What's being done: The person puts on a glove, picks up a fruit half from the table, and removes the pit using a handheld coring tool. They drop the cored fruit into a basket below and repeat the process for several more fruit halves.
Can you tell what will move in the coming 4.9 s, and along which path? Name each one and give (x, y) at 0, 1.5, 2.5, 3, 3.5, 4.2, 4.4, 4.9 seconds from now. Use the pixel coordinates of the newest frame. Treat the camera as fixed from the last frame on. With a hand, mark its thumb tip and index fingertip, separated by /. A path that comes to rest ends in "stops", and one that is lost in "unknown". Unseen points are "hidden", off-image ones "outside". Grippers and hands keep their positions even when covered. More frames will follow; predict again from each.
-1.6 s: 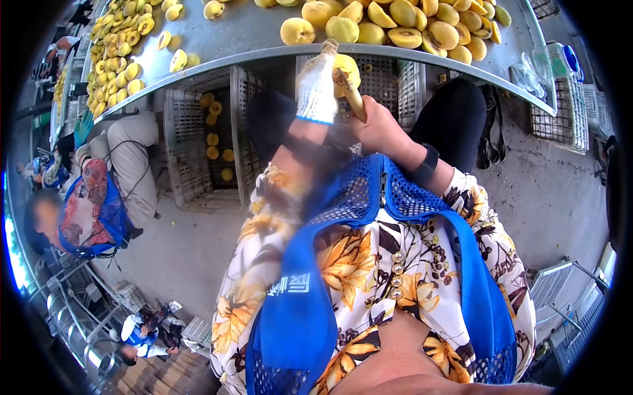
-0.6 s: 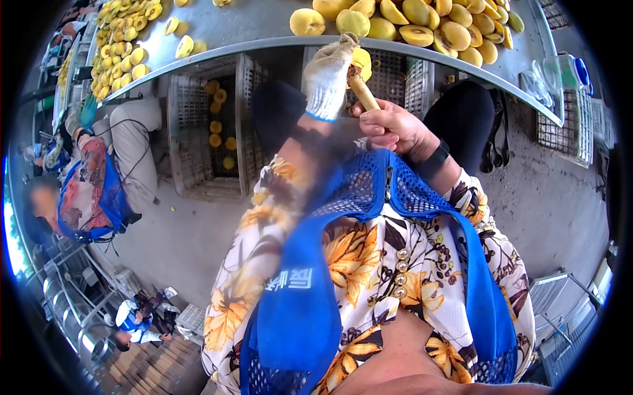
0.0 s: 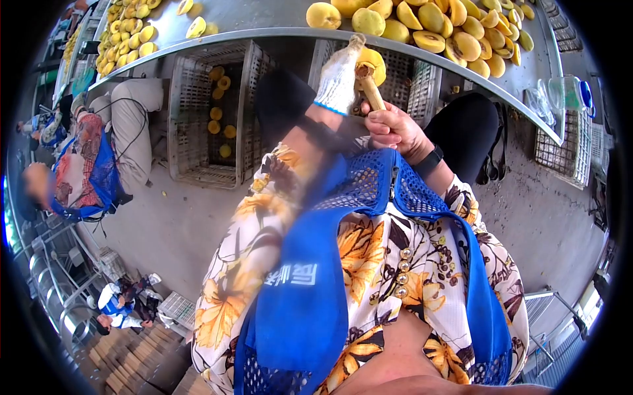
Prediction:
wooden-handled coring tool: (372, 93) (394, 90) (401, 58) (379, 88) (378, 99) (396, 62) (398, 72) (374, 86)
yellow peach half: (369, 68) (346, 58) (362, 76) (343, 75) (351, 95) (352, 97) (345, 92) (350, 96)
left hand: (360, 43)/(370, 56) (315, 31)/(344, 42) (325, 45)/(363, 52) (325, 43)/(350, 52) (353, 64)/(368, 74) (339, 62)/(362, 81) (328, 56)/(352, 72) (343, 60)/(363, 77)
right hand: (370, 115)/(363, 109) (381, 121)/(377, 118) (385, 69)/(373, 70) (390, 98)/(398, 94) (392, 108)/(390, 88) (400, 74)/(398, 62) (401, 76)/(394, 67) (386, 95)/(382, 72)

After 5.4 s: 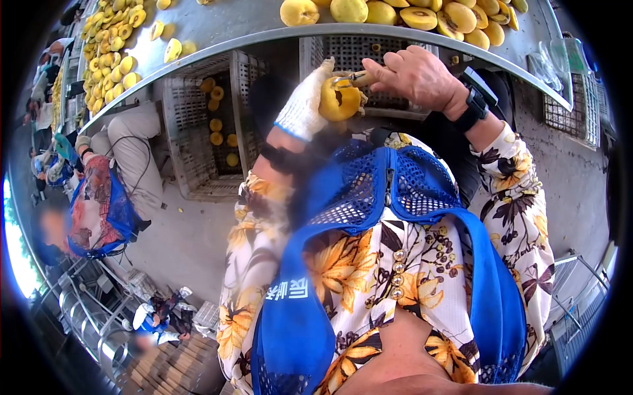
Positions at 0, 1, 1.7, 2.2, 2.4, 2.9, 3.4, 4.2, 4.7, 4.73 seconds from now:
wooden-handled coring tool: (362, 78) (374, 78) (361, 85) (362, 3) (369, 14) outside outside (327, 61) (331, 78) (330, 76)
yellow peach half: (339, 99) hidden hidden (216, 157) stops
yellow peach half: (299, 14) (299, 14) (318, 14) (336, 15) (338, 26) (319, 43) (261, 53) (305, 47) (311, 55) (311, 54)
yellow peach half: hidden hidden hidden (348, 13) (356, 30) (333, 15) outside (295, 17) stops
left hand: (329, 61)/(353, 75) (200, 122)/(207, 128) (322, 0)/outside (323, 8)/outside (328, 26)/(338, 16) (283, 18)/(315, 22) (213, 48)/(244, 32) (272, 36)/(294, 28) (289, 40)/(301, 34) (289, 39)/(301, 33)
right hand: (380, 86)/(368, 61) (370, 79)/(386, 87) (366, 98)/(363, 87) (338, 33)/outside (342, 47)/outside (332, 31)/(331, 11) (283, 5)/outside (331, 77)/(343, 76) (333, 97)/(341, 92) (332, 97)/(340, 92)

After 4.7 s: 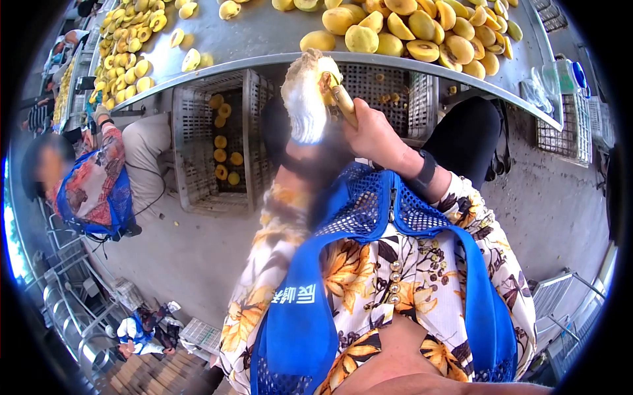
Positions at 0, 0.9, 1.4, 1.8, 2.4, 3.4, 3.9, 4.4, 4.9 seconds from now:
wooden-handled coring tool: (344, 103) (349, 102) (346, 107) (348, 110) (348, 115) (379, 90) (366, 120) (374, 115) (381, 104)
yellow peach half: (327, 80) (333, 79) (336, 81) (342, 86) (340, 82) (311, 90) hidden hidden hidden
left hand: (312, 64)/(322, 60) (314, 51)/(331, 59) (326, 51)/(344, 63) (328, 56)/(342, 68) (309, 61)/(342, 70) (289, 77)/(299, 76) (372, 95)/(366, 86) (324, 41)/(310, 31) (359, 45)/(349, 28)
right hand: (346, 122)/(353, 118) (344, 121)/(350, 116) (346, 130)/(346, 127) (346, 139)/(345, 132) (343, 141)/(343, 137) (364, 104)/(369, 100) (371, 133)/(377, 130) (378, 130)/(387, 123) (384, 122)/(392, 119)

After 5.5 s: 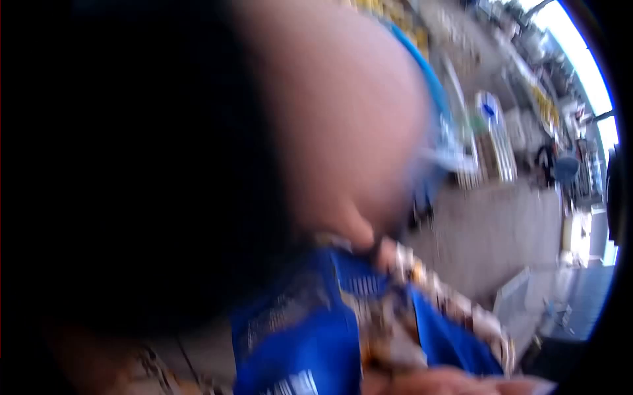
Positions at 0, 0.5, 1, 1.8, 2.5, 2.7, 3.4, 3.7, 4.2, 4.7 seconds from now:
wooden-handled coring tool: (311, 196) (321, 195) (306, 181) (314, 176) (311, 182) (319, 170) (298, 194) (294, 201) (288, 204) (289, 204)
yellow peach half: hidden hidden (251, 147) (284, 211) (285, 195) (295, 187) (283, 179) stops
left hand: (326, 186)/(306, 156) (246, 140)/(233, 131) (226, 126)/(251, 126) (294, 194)/(302, 179) (259, 160)/(281, 164) (274, 170)/(294, 169) (278, 172)/(280, 165) (269, 165)/(281, 170) (273, 169)/(278, 170) (280, 158)/(286, 166)
right hand: (318, 221)/(322, 217) (323, 208)/(331, 204) (299, 198)/(310, 187) (298, 195)/(305, 171) (293, 199)/(302, 178) (298, 187)/(304, 177) (296, 209)/(304, 201) (294, 217)/(298, 208) (286, 220)/(285, 211) (287, 221)/(283, 214)

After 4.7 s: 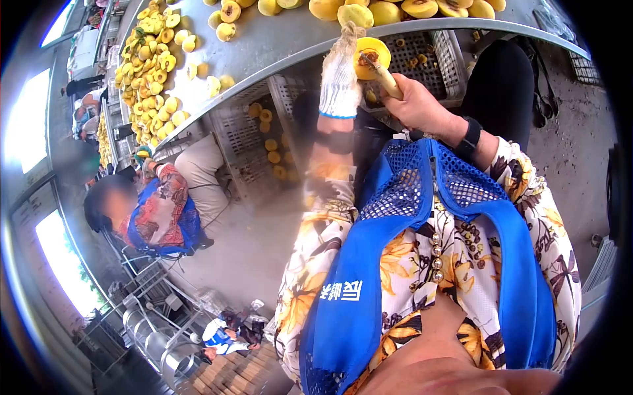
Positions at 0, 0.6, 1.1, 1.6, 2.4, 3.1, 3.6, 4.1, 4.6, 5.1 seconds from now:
wooden-handled coring tool: (387, 80) (384, 87) (382, 97) (402, 69) (386, 53) (389, 73) (388, 76) (388, 80) (390, 74) (389, 70)
yellow peach half: (370, 58) (377, 64) (289, 84) hidden hidden hidden hidden hidden hidden hidden
greenish-yellow peach half: (355, 17) (355, 17) (355, 17) (358, 32) (362, 65) (357, 66) (362, 64) (361, 71) (366, 63) (359, 58)
left hand: (356, 32)/(369, 39) (357, 37)/(375, 44) (263, 77)/(284, 73) (361, 9)/(332, 7) (326, 38)/(359, 45) (319, 33)/(357, 46) (319, 36)/(357, 42) (327, 35)/(363, 49) (324, 36)/(361, 42) (322, 35)/(359, 40)
right hand: (389, 100)/(384, 92) (383, 115)/(378, 108) (389, 118)/(388, 113) (395, 86)/(398, 83) (386, 70)/(387, 54) (389, 93)/(403, 86) (390, 93)/(402, 85) (398, 96)/(405, 88) (396, 91)/(402, 82) (386, 93)/(397, 94)

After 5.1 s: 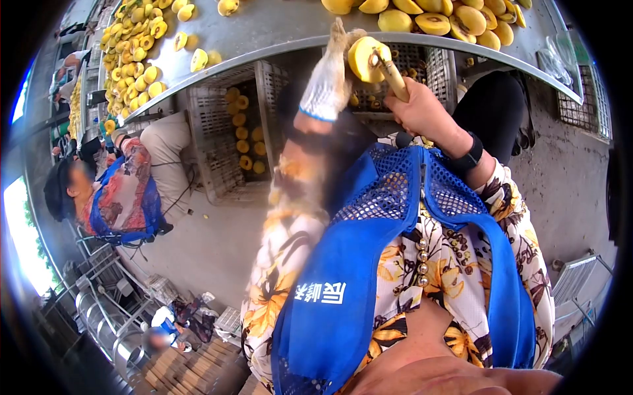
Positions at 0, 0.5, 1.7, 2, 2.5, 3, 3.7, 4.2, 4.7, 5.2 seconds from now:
wooden-handled coring tool: (393, 77) (384, 87) (378, 94) (377, 94) (387, 91) (394, 93) (382, 58) (381, 74) (374, 88) (384, 80)
greenish-yellow peach half: (368, 59) (374, 63) (376, 68) (376, 68) (275, 88) hidden hidden hidden hidden hidden
yellow peach half: hidden hidden hidden hidden hidden hidden (330, 43) (362, 52) (365, 65) (316, 63)
left hand: (342, 27)/(373, 41) (364, 38)/(371, 57) (366, 45)/(373, 55) (361, 42)/(375, 51) (249, 75)/(274, 77) (267, 6)/(246, 6) (301, 20)/(322, 19) (343, 31)/(355, 29) (350, 41)/(368, 44) (291, 45)/(312, 46)
right hand: (385, 99)/(394, 103) (379, 105)/(383, 106) (373, 120)/(372, 115) (372, 120)/(371, 115) (381, 113)/(382, 111) (388, 110)/(391, 109) (379, 72)/(398, 75) (374, 88)/(390, 89) (374, 107)/(378, 106) (383, 114)/(377, 109)

